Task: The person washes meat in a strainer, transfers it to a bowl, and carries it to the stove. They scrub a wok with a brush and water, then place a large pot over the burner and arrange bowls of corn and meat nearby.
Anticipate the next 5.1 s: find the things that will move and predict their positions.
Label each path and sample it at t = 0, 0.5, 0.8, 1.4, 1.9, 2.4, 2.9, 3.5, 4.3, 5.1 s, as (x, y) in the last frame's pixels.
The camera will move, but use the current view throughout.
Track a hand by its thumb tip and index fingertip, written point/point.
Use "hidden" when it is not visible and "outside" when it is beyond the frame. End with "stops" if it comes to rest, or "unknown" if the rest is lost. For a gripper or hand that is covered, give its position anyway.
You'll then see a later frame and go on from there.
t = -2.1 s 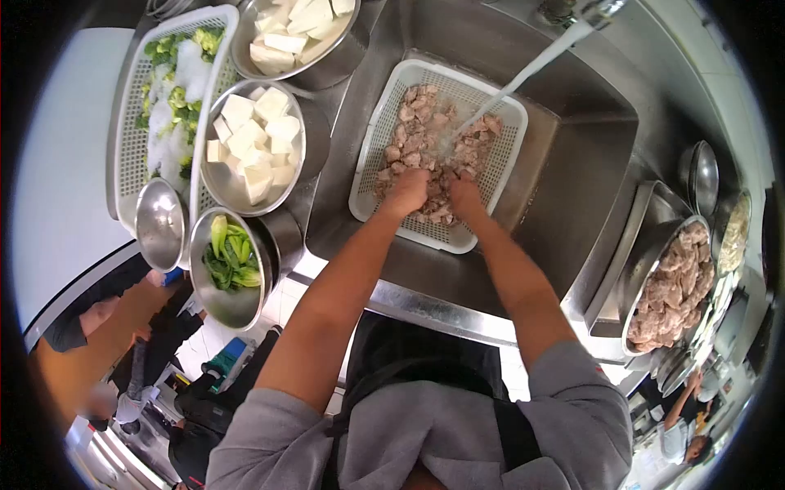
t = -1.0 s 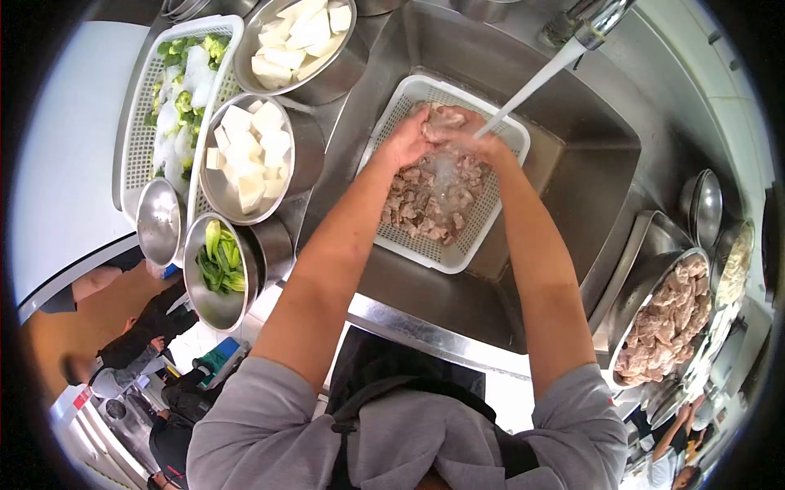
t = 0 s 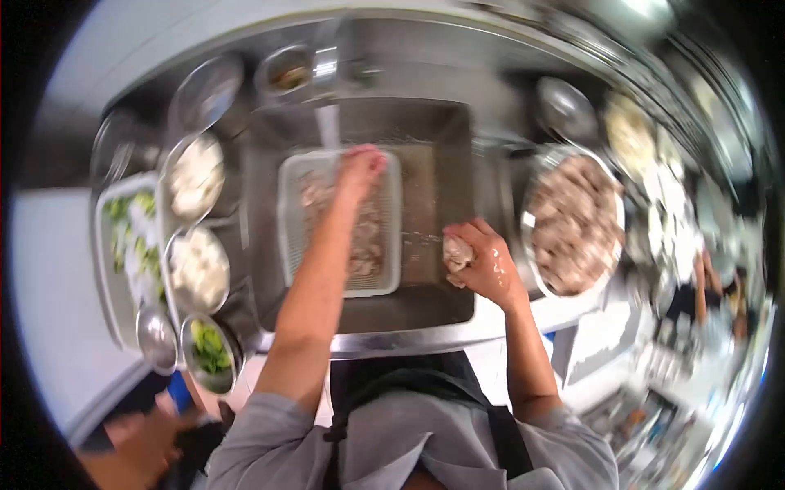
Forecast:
large meat chunk: (457, 254) (599, 231) hidden hidden hidden hidden hidden hidden hidden hidden
small meat scrap: hidden (642, 267) (642, 267) (622, 260) (638, 237) hidden hidden hidden hidden hidden
steel bowl of meat chunks: (573, 222) (573, 222) (573, 222) (573, 222) (573, 222) (573, 222) (562, 234) (518, 254) (432, 350) (401, 425)
rectangular steel tray: (521, 220) (521, 220) (521, 220) (521, 220) (521, 220) (521, 261) (493, 252) (453, 265) (410, 356) (413, 432)
left hand: (375, 154)/(375, 147) (384, 80)/(381, 79) (377, 67)/(374, 65) (608, 275)/(629, 237) (582, 245)/(583, 211) (520, 152)/(516, 142) (471, 242)/(464, 236) (439, 269)/(441, 265) (374, 404)/(378, 393) (424, 470)/(421, 459)
right hand: (453, 262)/(450, 233) (591, 239)/(610, 206) (580, 238)/(606, 198) (612, 278)/(628, 265) (637, 248)/(639, 246) (609, 270)/(603, 267) (597, 246)/(588, 235) (579, 211)/(557, 205) (496, 243)/(473, 243) (370, 323)/(364, 333)

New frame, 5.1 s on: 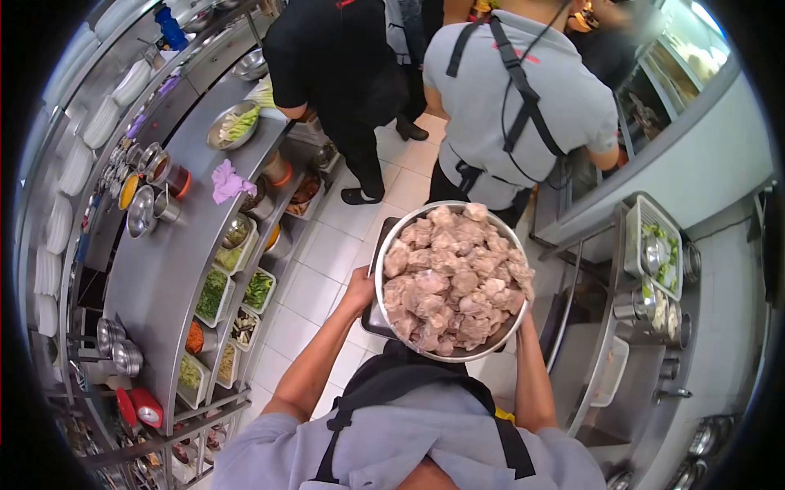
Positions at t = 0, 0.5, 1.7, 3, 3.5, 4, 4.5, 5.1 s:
steel bowl of meat chunks: (453, 281) (450, 267) (467, 245) (458, 255) (461, 245) (429, 174) (363, 90) (419, 8)
rectangular steel tray: (392, 284) (431, 281) (458, 234) (440, 245) (447, 235) (409, 180) (394, 101) (379, 36)
left hand: (392, 279)/(397, 281) (396, 289)/(397, 280) (427, 206)/(430, 209) (400, 250)/(405, 257) (401, 205)/(405, 213) (363, 158)/(369, 166) (296, 101)/(310, 102) (372, 8)/(379, 11)
right hand: (521, 287)/(507, 282) (503, 232)/(492, 228) (513, 282)/(510, 270) (569, 287)/(564, 284) (604, 324)/(601, 320) (491, 175)/(486, 174) (430, 82)/(424, 81) (468, 15)/(468, 21)

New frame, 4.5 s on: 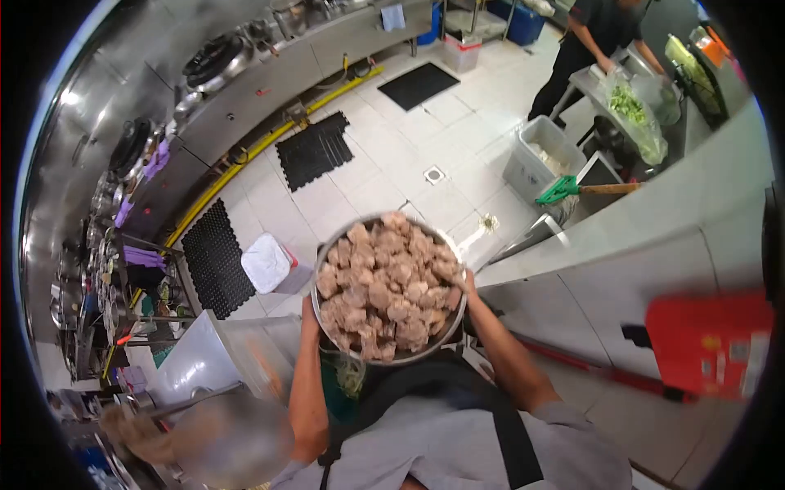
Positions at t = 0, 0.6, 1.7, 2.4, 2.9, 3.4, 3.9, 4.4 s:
steel bowl of meat chunks: (389, 288) (440, 135) (494, 20) (470, 0) outside outside outside outside
rectangular steel tray: (405, 255) (388, 156) (465, 27) (448, 13) (439, 12) (438, 4) stops
left hand: (318, 292)/(328, 283) (384, 123)/(392, 126) (469, 10)/(469, 12) (448, 2)/(449, 2) outside outside outside outside
right hand: (451, 266)/(444, 260) (491, 147)/(488, 148) (523, 28)/(520, 32) (492, 0)/(491, 5) (473, 2)/(471, 5) outside (461, 8)/(459, 12) outside

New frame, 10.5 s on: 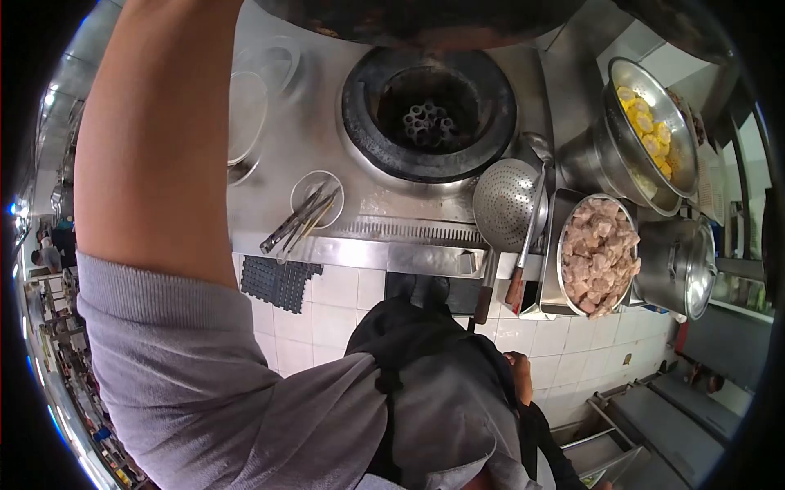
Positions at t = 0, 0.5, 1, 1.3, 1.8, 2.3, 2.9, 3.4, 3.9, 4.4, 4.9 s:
large black wok: hidden (430, 29) (422, 119) (415, 118) stops
long lighter with orange handle: hidden hidden hidden hidden hidden hidden (99, 316) (99, 316) (99, 328) (108, 306) (132, 337)

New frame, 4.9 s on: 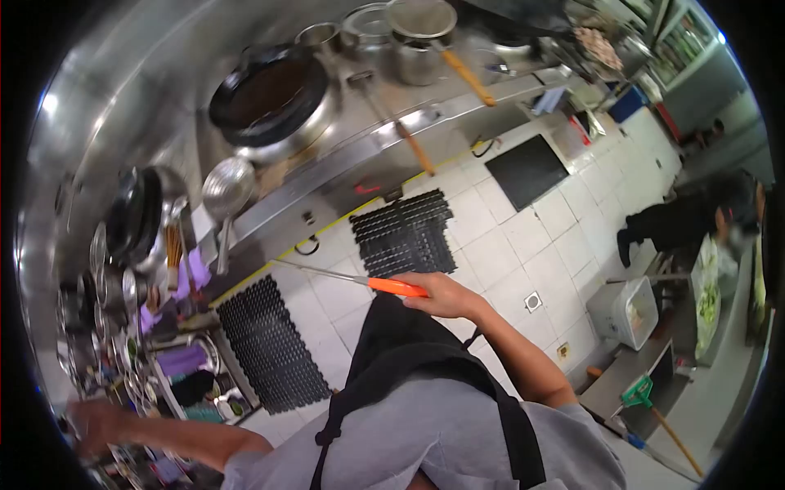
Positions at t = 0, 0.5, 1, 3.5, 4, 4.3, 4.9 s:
large black wok: (521, 15) (521, 15) (521, 15) hidden outside outside outside
long lighter with orange handle: (374, 283) (590, 252) (636, 200) hidden (610, 47) (621, 30) (577, 36)
left hand: (138, 317)/(113, 303) (551, 150)/(549, 139) (573, 32)/(568, 25) unknown
right hand: (407, 305)/(394, 280) (582, 282)/(583, 271) (631, 222)/(630, 220) unknown

